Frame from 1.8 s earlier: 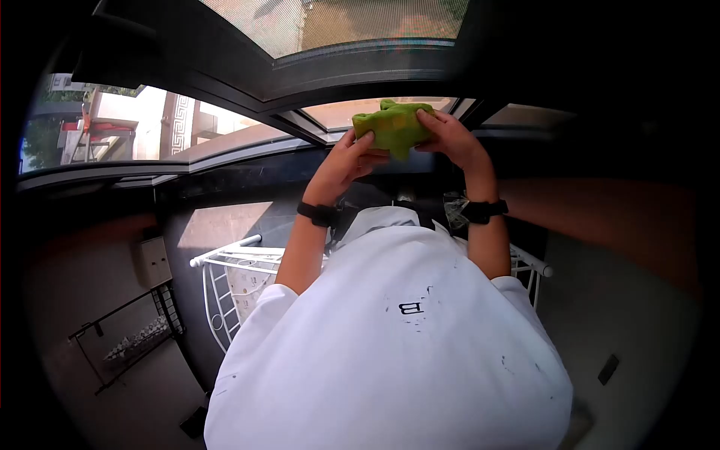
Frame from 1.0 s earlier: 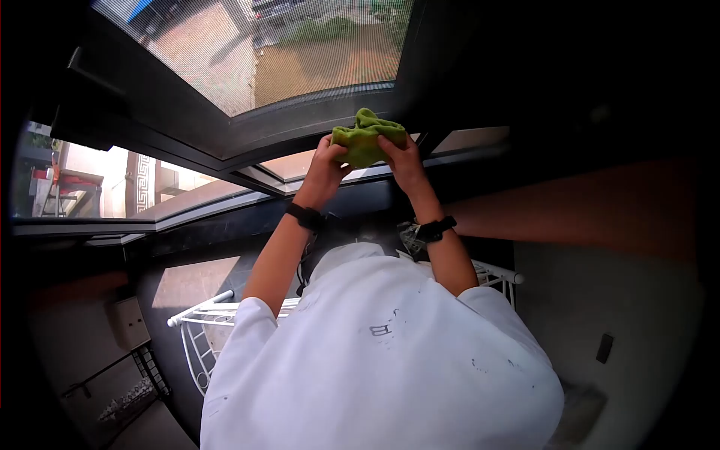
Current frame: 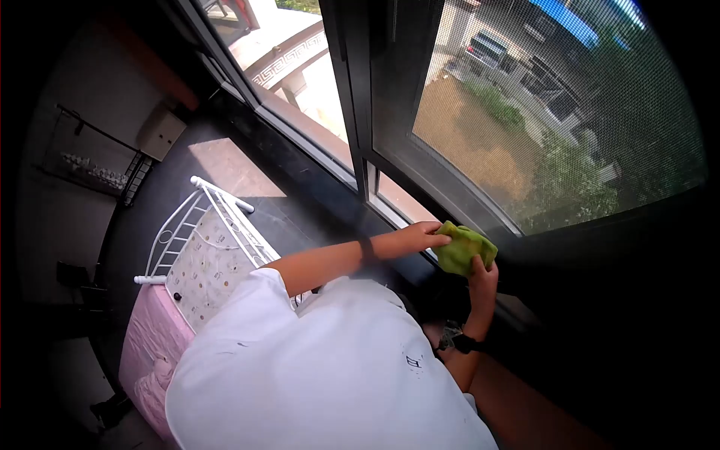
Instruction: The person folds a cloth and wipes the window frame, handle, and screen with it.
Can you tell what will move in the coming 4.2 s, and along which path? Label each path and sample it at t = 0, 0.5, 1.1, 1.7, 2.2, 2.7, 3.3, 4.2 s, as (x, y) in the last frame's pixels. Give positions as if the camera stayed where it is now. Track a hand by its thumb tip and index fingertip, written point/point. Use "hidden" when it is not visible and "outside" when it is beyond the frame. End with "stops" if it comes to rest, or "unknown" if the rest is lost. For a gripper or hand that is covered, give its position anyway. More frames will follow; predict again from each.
green cleaning cloth: (464, 247) (384, 181) (390, 172) (392, 162) (398, 182) (395, 180) (441, 51) (419, 55)
left hand: (449, 241)/(451, 240) (371, 156)/(376, 160) (379, 152)/(386, 154) (378, 140)/(385, 141) (389, 161)/(392, 162) (385, 158)/(390, 165) (394, 12)/(430, 23) (391, 24)/(407, 33)
right hand: (478, 254)/(474, 247) (398, 182)/(389, 181) (410, 172)/(406, 171) (411, 163)/(412, 162) (410, 181)/(411, 183) (409, 177)/(409, 181) (448, 59)/(476, 63) (434, 78)/(464, 71)

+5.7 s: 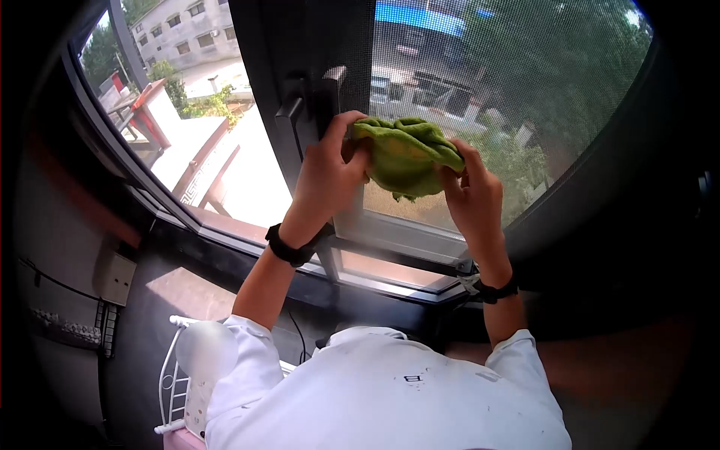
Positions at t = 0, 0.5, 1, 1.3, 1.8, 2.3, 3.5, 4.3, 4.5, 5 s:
green cleaning cloth: (406, 154) (414, 147) (423, 181) (459, 261) (641, 291) (663, 276) (683, 231) (662, 255) (643, 263) (618, 286)
left hand: (365, 147)/(359, 121) (377, 169)/(377, 129) (394, 183)/(388, 153) (445, 266)/(435, 248) (612, 287)/(627, 275) (640, 264)/(643, 254) (678, 206)/(673, 210) (631, 248)/(628, 240) (604, 265)/(601, 262) (562, 289)/(564, 295)
right hand: (441, 167)/(449, 140) (451, 166)/(450, 152) (469, 193)/(460, 203) (493, 277)/(479, 274) (666, 321)/(658, 326) (688, 279)/(694, 285) unknown

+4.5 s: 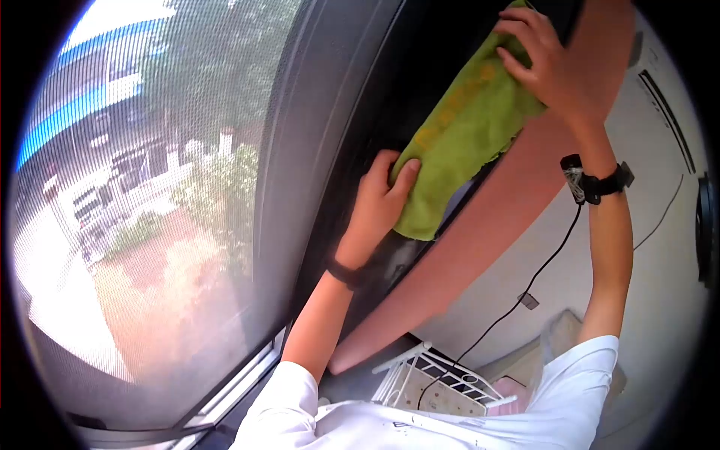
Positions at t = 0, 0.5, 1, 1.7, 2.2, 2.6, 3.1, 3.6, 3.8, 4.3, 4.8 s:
green cleaning cloth: (467, 124) (442, 171) (377, 272) (461, 117) (510, 94) (473, 112) (453, 137) (415, 169) (422, 151) (402, 207) (369, 268)
left hand: (414, 165)/(404, 167) (378, 231)/(382, 233) (346, 311)/(346, 321) (395, 192)/(374, 148) (475, 140)/(490, 95) (416, 176)/(394, 138) (385, 179)/(367, 177) (356, 215)/(340, 218) (362, 199)/(348, 194) (343, 225)/(347, 223) (336, 294)/(338, 297)
right hand: (501, 53)/(494, 27) (473, 101)/(464, 76) (391, 233)/(379, 210) (501, 97)/(506, 75) (528, 97)/(544, 68) (512, 99)/(542, 78) (490, 122)/(518, 97) (463, 159)/(492, 122) (474, 151)/(502, 114) (419, 198)/(469, 163) (388, 247)/(438, 210)

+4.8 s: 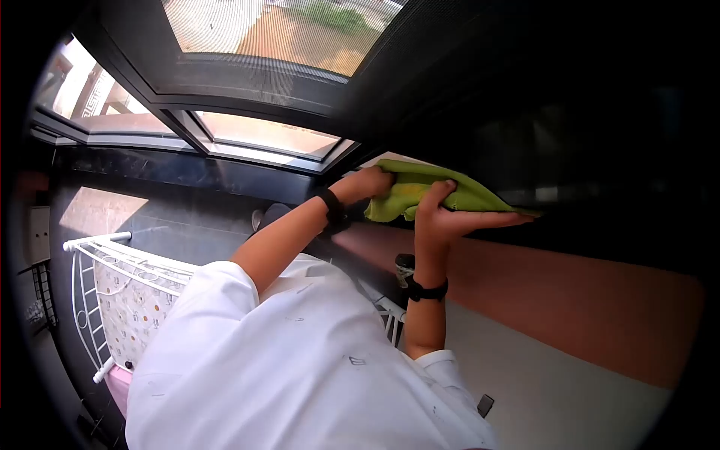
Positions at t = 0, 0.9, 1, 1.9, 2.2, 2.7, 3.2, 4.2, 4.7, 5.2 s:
green cleaning cloth: (425, 189) (422, 192) (417, 192) (383, 208) (382, 217) (383, 231) (382, 240) (359, 235) (410, 233) (463, 239)
left hand: (388, 180)/(388, 188) (390, 184)/(389, 182) (386, 183)/(386, 184) (384, 207)/(379, 195) (372, 212)/(369, 206) (368, 196)/(368, 200) (369, 191)/(365, 191) (339, 193)/(335, 192) (363, 193)/(358, 186) (411, 202)/(408, 176)
right hand: (451, 183)/(529, 215) (447, 184)/(504, 207) (439, 184)/(496, 206) (381, 197)/(377, 182) (383, 210)/(365, 196) (400, 241)/(391, 224) (403, 246)/(413, 239) (375, 246)/(391, 236) (443, 242)/(468, 245) (532, 269)/(538, 280)

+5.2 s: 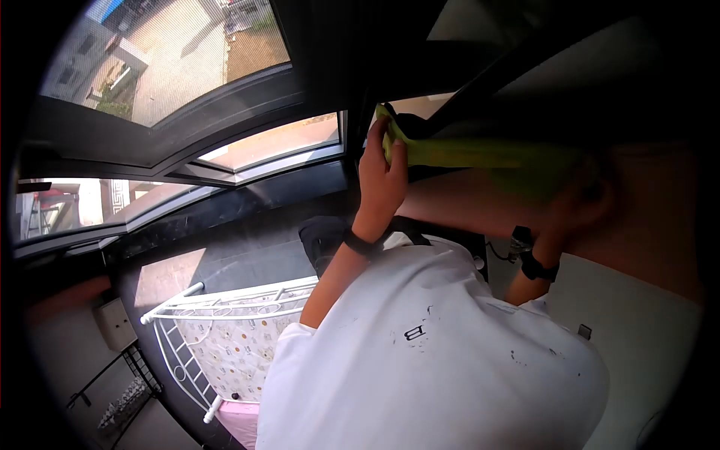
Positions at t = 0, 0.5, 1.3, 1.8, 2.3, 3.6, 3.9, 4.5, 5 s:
green cleaning cloth: (478, 157) (496, 147) (440, 106) (422, 111) (411, 105) (414, 135) (453, 127) (468, 143) (501, 143)
left hand: (397, 141)/(383, 116) (443, 126)/(387, 63) (455, 98)/(422, 69) (436, 125)/(413, 96) (433, 116)/(378, 48) (425, 136)/(388, 95) (460, 153)/(446, 93) (461, 179)/(483, 161) (486, 198)/(505, 197)
right hand: (580, 166)/(592, 177) (556, 158)/(569, 152) (445, 138)/(456, 112) (444, 118)/(456, 102) (446, 120)/(447, 96) (425, 134)/(432, 119) (483, 117)/(495, 100) (499, 127)/(515, 115) unknown

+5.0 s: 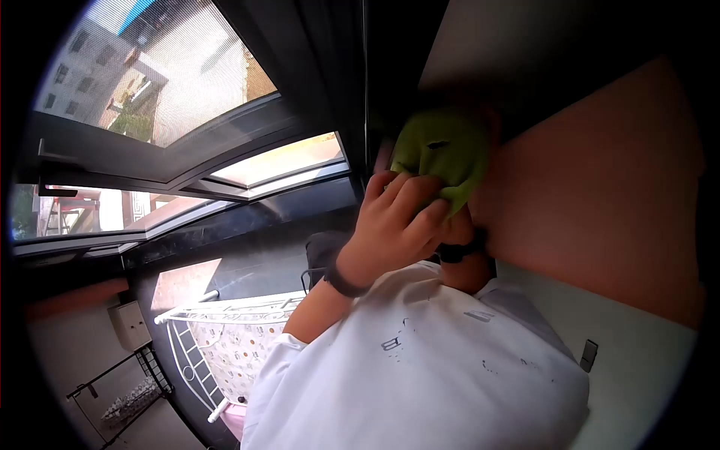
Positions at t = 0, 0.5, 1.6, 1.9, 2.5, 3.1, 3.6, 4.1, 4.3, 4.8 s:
green cleaning cloth: (442, 154) (466, 171) (473, 174) (459, 172) (274, 224) (269, 206) (230, 200) (235, 193) (251, 198) (216, 202)
left hand: (435, 208)/(442, 207) (480, 257)/(495, 218) (444, 273)/(459, 241) (442, 280)/(467, 256) (222, 213)/(216, 200) (245, 208)/(278, 227) (217, 205)/(224, 185) (226, 201)/(219, 171) (233, 201)/(232, 184) (192, 170)/(209, 172)

